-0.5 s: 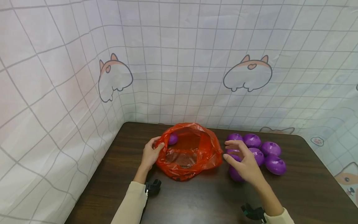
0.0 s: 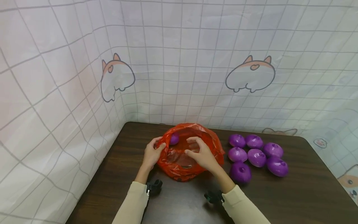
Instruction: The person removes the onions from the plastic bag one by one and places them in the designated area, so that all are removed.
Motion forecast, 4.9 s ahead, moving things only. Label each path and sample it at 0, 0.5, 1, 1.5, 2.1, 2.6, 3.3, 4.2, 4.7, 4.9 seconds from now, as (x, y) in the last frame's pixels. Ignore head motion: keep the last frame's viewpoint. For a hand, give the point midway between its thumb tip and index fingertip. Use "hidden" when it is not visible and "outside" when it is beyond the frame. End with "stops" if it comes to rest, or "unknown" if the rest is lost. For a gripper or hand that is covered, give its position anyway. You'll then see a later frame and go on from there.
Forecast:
purple onion: (174, 139) (174, 139) (175, 139) (175, 139) (175, 138) (180, 140) (200, 148) (258, 161) (266, 168) (266, 170)
right hand: (185, 144) (176, 138) (173, 136) (174, 136) (172, 136) (179, 138) (200, 147) (256, 160) (264, 165) (264, 167)

